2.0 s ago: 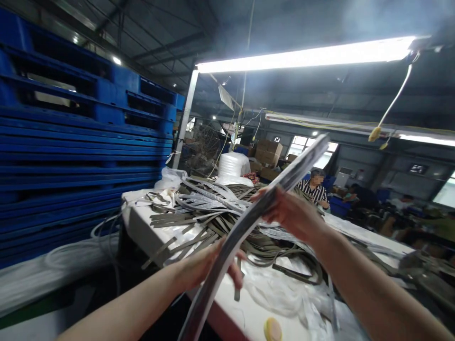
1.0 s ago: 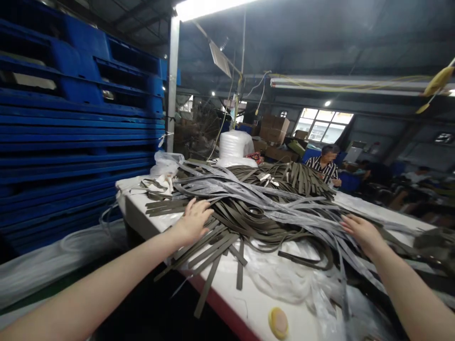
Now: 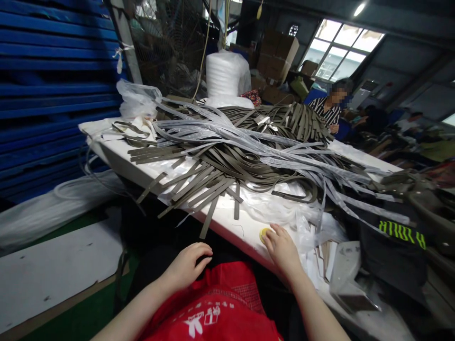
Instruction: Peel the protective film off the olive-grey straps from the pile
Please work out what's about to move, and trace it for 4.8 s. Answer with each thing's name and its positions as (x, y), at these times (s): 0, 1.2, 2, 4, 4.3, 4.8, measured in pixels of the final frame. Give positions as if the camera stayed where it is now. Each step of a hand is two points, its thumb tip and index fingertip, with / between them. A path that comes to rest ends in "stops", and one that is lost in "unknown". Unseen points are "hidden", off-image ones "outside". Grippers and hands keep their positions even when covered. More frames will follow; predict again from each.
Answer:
long translucent plastic film sleeve: hidden (252, 212) (255, 211) outside (88, 305) (180, 249)
left hand: (209, 258)/(213, 258) (211, 266)/(215, 268) (211, 269)/(214, 271) unknown
right hand: (265, 237)/(265, 234) (258, 219)/(259, 213) (262, 206)/(261, 206) (177, 291)/(185, 298) (160, 285)/(169, 294) (203, 257)/(202, 254)

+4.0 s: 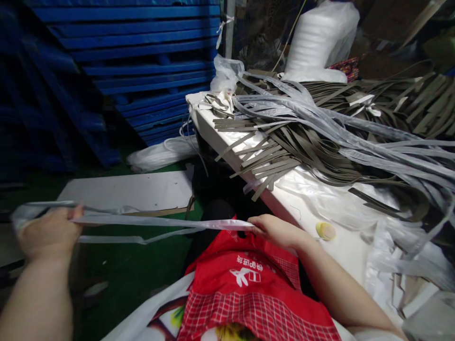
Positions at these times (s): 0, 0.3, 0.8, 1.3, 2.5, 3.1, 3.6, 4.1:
long translucent plastic film sleeve: (156, 222) (193, 210) (243, 204) (265, 205) (281, 204) (273, 204) (283, 207) (266, 196)
right hand: (247, 229)/(249, 237) (232, 220)/(235, 229) (263, 217)/(261, 215) (264, 208)/(264, 210) (287, 203)/(285, 207) (287, 202)/(286, 204) (293, 201)/(289, 201) (289, 192)/(292, 199)

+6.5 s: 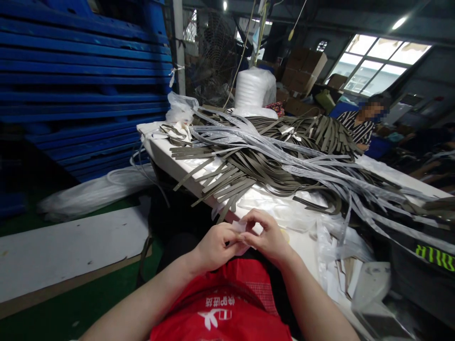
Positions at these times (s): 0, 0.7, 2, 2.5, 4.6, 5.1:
long translucent plastic film sleeve: (240, 230) (232, 224) (224, 217) (221, 216) (220, 232) (235, 248)
olive-grey straps held together: hidden hidden (266, 179) (261, 179) (268, 205) (254, 228)
left hand: (249, 244)/(252, 251) (239, 232)/(244, 232) (233, 225)/(228, 238) (231, 221)/(229, 231) (231, 237)/(230, 248) (242, 264)/(241, 278)
right hand: (239, 232)/(244, 230) (239, 229)/(240, 233) (268, 186)/(268, 183) (261, 182)/(262, 185) (266, 199)/(261, 202) (233, 238)/(231, 244)

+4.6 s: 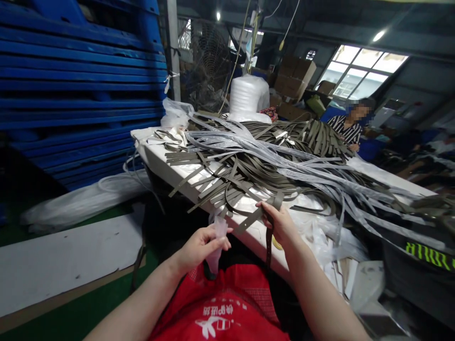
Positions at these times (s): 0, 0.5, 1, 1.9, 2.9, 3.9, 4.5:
long translucent plastic film sleeve: (218, 239) (233, 255) (225, 253) (226, 256) (219, 278) (221, 260) (226, 263)
olive-grey straps held together: (264, 209) (252, 233) (253, 230) (254, 224) (261, 229) (276, 223) (259, 226)
left hand: (228, 243)/(228, 255) (240, 271)/(240, 285) (229, 265)/(225, 280) (227, 263)/(222, 280) (239, 256)/(238, 270) (237, 261)/(226, 267) (237, 245)/(242, 260)
right hand: (263, 203)/(258, 207) (231, 244)/(229, 250) unknown

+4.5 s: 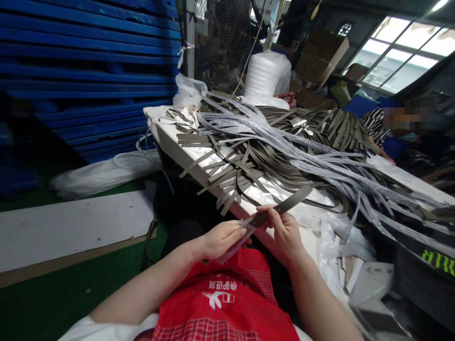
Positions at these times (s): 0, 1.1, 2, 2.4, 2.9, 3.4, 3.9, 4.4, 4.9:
long translucent plastic film sleeve: (234, 245) (237, 232) (246, 222) (249, 223) (254, 222) (261, 218) (256, 223) (264, 218) (269, 212)
olive-grey straps held together: (270, 214) (263, 216) (266, 216) (270, 210) (281, 210) (284, 206) (284, 210) (288, 209) (292, 196)
left hand: (247, 230)/(250, 244) (246, 220)/(244, 237) (251, 214)/(247, 233) (258, 208)/(256, 230) (257, 211)/(253, 231) (265, 209)/(262, 229) (258, 211)/(253, 233) (270, 208)/(265, 231) (272, 200)/(268, 224)
right hand: (268, 211)/(257, 211) (252, 207)/(238, 215) (286, 192)/(275, 189) (276, 189)/(254, 199) (307, 174)/(296, 193) (289, 189)/(273, 189) (316, 175)/(304, 192) (306, 189)/(291, 198) (312, 167)/(298, 178)

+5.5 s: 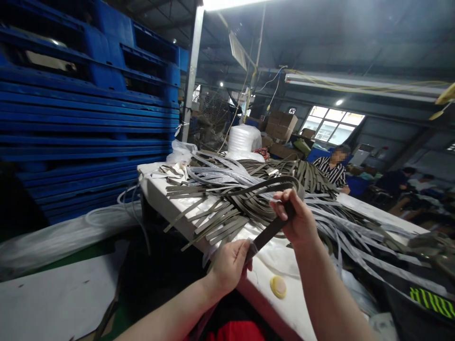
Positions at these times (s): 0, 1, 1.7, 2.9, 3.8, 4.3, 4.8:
long translucent plastic film sleeve: (247, 256) (225, 282) (224, 284) (230, 262) (244, 244) (255, 241) (251, 248)
olive-grey straps held together: (270, 232) (265, 215) (274, 209) (269, 197) (264, 208) (267, 217) (267, 214)
left hand: (249, 239)/(249, 264) (258, 216)/(257, 238) (262, 217)/(261, 238) (264, 195)/(264, 214) (264, 193)/(272, 203) (267, 205)/(272, 219) (267, 199)/(272, 215)
right hand: (290, 190)/(284, 200) (269, 193)/(261, 201) (289, 175)/(286, 183) (263, 186)/(254, 193) (273, 181)/(266, 196) (281, 176)/(271, 192) (275, 176)/(267, 190)

